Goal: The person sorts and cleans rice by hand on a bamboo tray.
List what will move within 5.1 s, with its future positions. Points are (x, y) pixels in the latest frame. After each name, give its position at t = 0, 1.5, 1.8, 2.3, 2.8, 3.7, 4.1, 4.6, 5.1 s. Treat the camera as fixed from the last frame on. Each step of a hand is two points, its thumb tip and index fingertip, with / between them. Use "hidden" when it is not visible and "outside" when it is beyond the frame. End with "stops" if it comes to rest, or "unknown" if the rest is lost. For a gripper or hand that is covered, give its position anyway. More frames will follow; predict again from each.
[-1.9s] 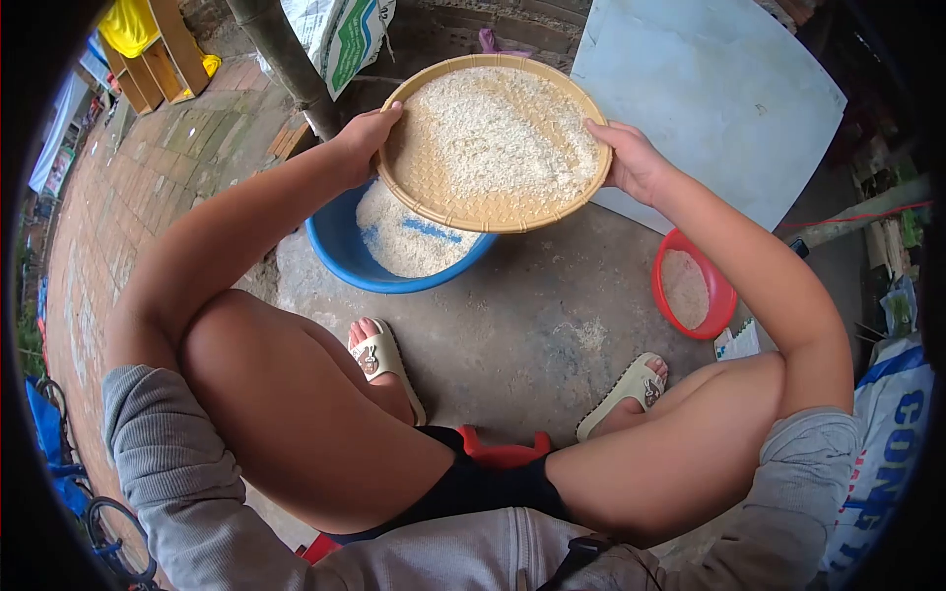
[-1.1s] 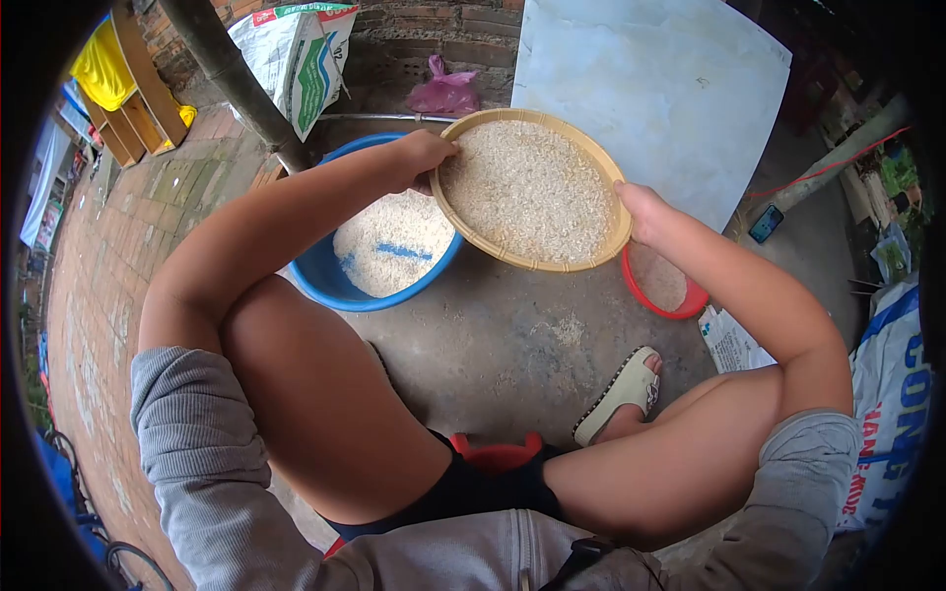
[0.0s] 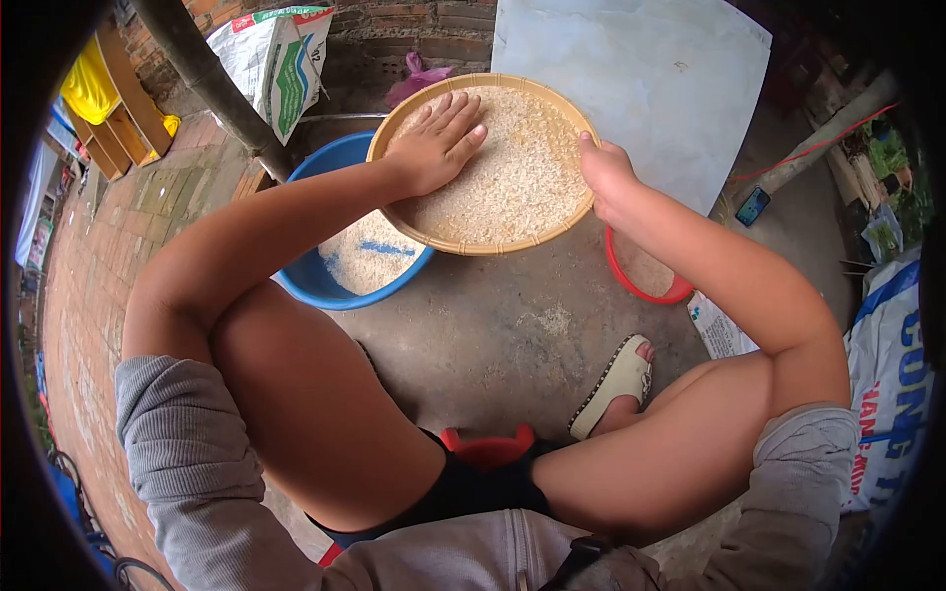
round bamboo tray with rice: (485, 164) (520, 151) (533, 158) (571, 147) (584, 144) (532, 152) (552, 182) (530, 190) (490, 199)
left hand: (482, 134)/(474, 101) (514, 182)/(523, 178) (512, 168)/(516, 165) (486, 137)/(485, 139) (481, 144)/(479, 142) (471, 101)/(476, 126) (475, 145)/(474, 156) (454, 156)/(450, 167) (419, 155)/(416, 169)
right hand: (582, 134)/(569, 149) (607, 145)/(600, 160) (614, 150)/(609, 164) (645, 142)/(642, 155) (651, 138)/(650, 152) (619, 134)/(607, 148) (620, 170)/(614, 186) (605, 183)/(599, 197) (572, 194)/(574, 208)

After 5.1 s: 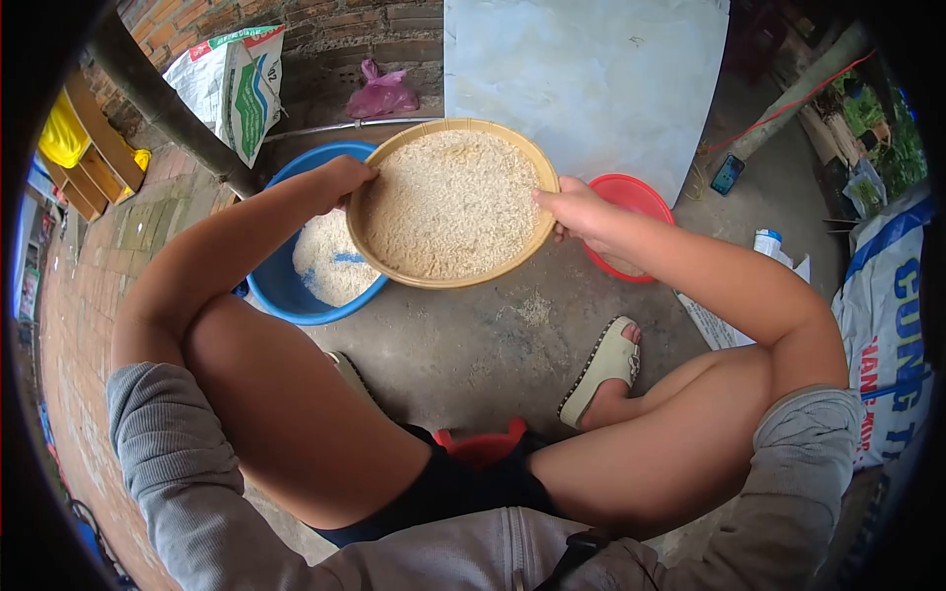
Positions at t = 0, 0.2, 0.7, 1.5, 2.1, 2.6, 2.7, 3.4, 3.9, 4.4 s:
round bamboo tray with rice: (452, 204) (521, 195) (485, 201) (517, 201) (504, 206) (465, 214) (497, 207) (522, 202) (508, 203) (516, 204)
left hand: (378, 167)/(377, 181) (447, 187)/(438, 201) (409, 174)/(403, 184) (428, 194)/(419, 204) (415, 199)/(408, 210) (384, 200)/(378, 206) (415, 198)/(408, 204) (444, 194)/(437, 199) (427, 198)/(419, 203) (437, 207)/(430, 213)
right hand: (533, 189)/(537, 203) (594, 173)/(595, 185) (567, 194)/(572, 203) (588, 180)/(597, 189) (572, 179)/(584, 182) (530, 195)/(541, 206) (567, 174)/(569, 189) (586, 165)/(590, 183) (561, 167)/(582, 174) (555, 168)/(588, 165)

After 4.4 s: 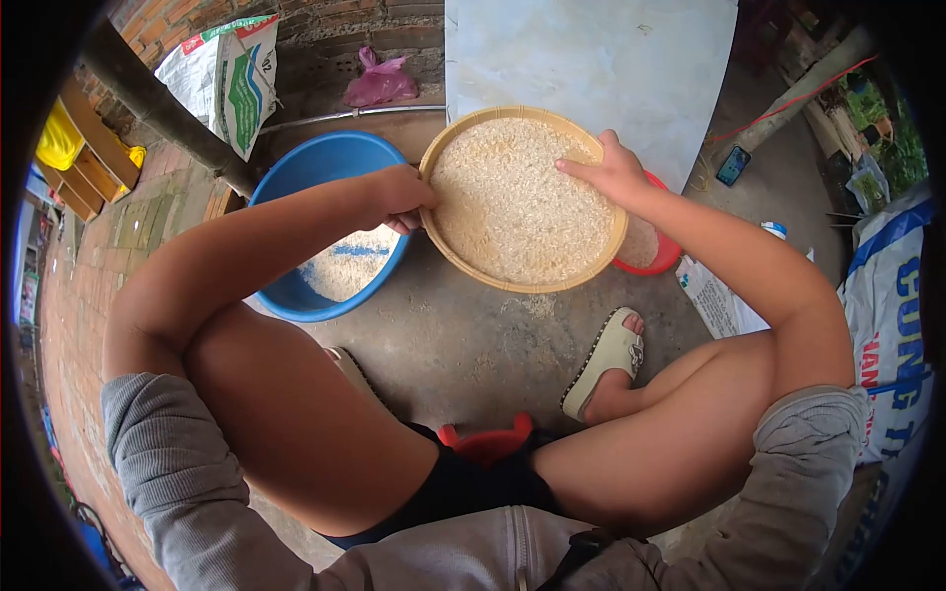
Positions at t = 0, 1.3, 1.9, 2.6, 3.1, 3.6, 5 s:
round bamboo tray with rice: (523, 198) (523, 200) (543, 215) (492, 236) (543, 247) (482, 298) (484, 299)
left hand: (441, 202)/(434, 207) (451, 211)/(440, 217) (471, 222)/(467, 223) (395, 207)/(386, 217) (467, 239)/(457, 233) (422, 290)/(416, 282) (428, 283)/(420, 269)
right hand: (564, 161)/(597, 157) (534, 136)/(585, 125) (525, 144)/(574, 116) (550, 142)/(546, 146) (576, 174)/(573, 170) (525, 262)/(517, 242) (471, 305)/(450, 296)

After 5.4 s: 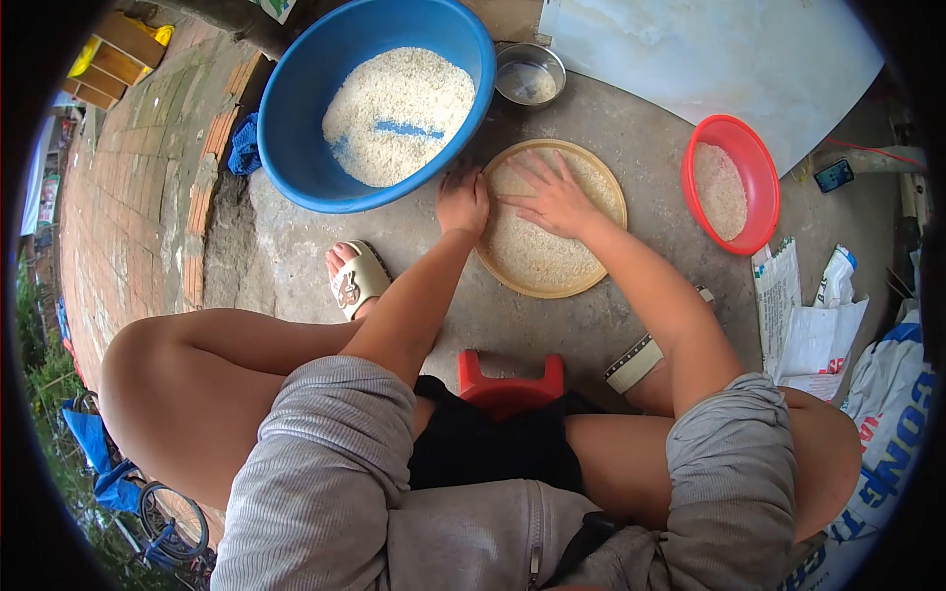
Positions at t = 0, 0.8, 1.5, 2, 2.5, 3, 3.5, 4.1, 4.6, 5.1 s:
left hand: (479, 177)/(478, 166) (497, 153)/(497, 138) (514, 158)/(514, 146) (511, 170)/(513, 152) (539, 207)/(538, 174) unknown
right hand: (519, 218)/(502, 201) (540, 272)/(523, 257) (598, 272)/(581, 256) (615, 257)/(598, 244) (628, 197)/(636, 172) (620, 208)/(629, 186) unknown

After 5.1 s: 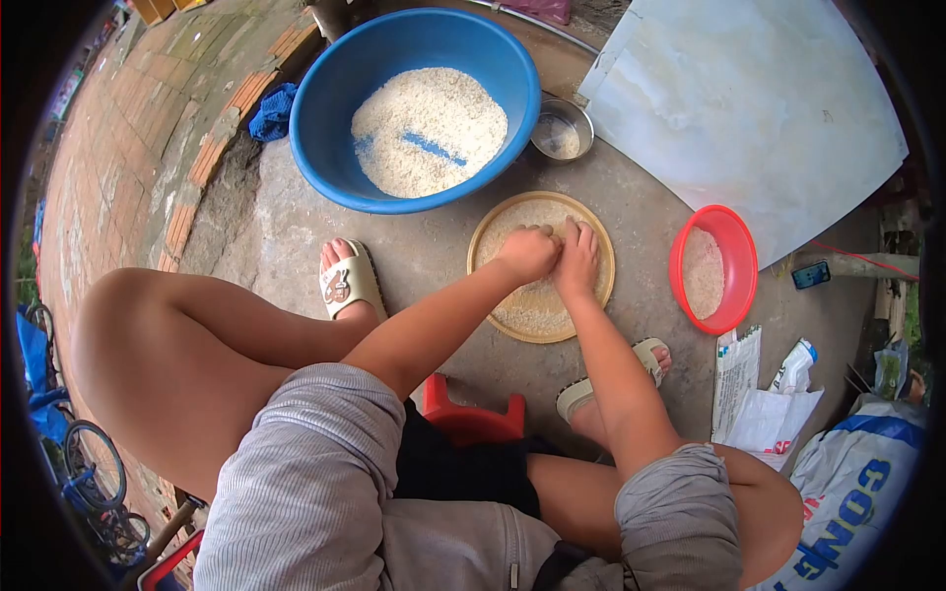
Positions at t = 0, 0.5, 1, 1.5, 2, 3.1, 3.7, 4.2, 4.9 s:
left hand: (553, 257)/(545, 253) (531, 235)/(536, 205) (531, 236)/(535, 204) (529, 235)/(534, 205) (531, 235)/(537, 205) (568, 285)/(577, 282) (576, 224)/(578, 219) (541, 250)/(550, 218) (541, 231)/(545, 215)
right hand: (565, 246)/(572, 219) (562, 219)/(567, 203) (546, 192)/(545, 190) (578, 134)/(582, 113) (611, 253)/(617, 238) (615, 257)/(617, 246) (579, 210)/(567, 201) (608, 126)/(591, 128) (560, 242)/(563, 221)

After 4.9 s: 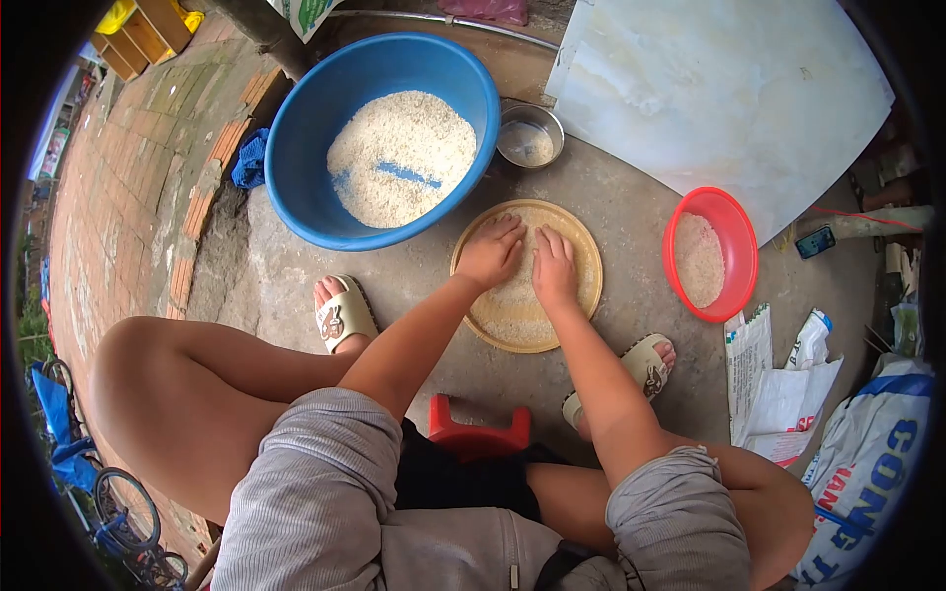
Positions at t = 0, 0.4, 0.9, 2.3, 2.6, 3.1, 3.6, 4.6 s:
left hand: (521, 244)/(524, 226) (498, 202)/(515, 212) (473, 211)/(496, 218) (507, 215)/(527, 222) (518, 123)/(532, 125) (511, 207)/(528, 211) (513, 226)/(528, 234) (575, 305)/(585, 272)
right hand: (542, 251)/(543, 229) (533, 229)/(531, 224) (527, 246)/(522, 237) (551, 267)/(568, 244) (549, 263)/(567, 239) (551, 261)/(566, 240) (554, 260)/(552, 254) (597, 254)/(601, 257)

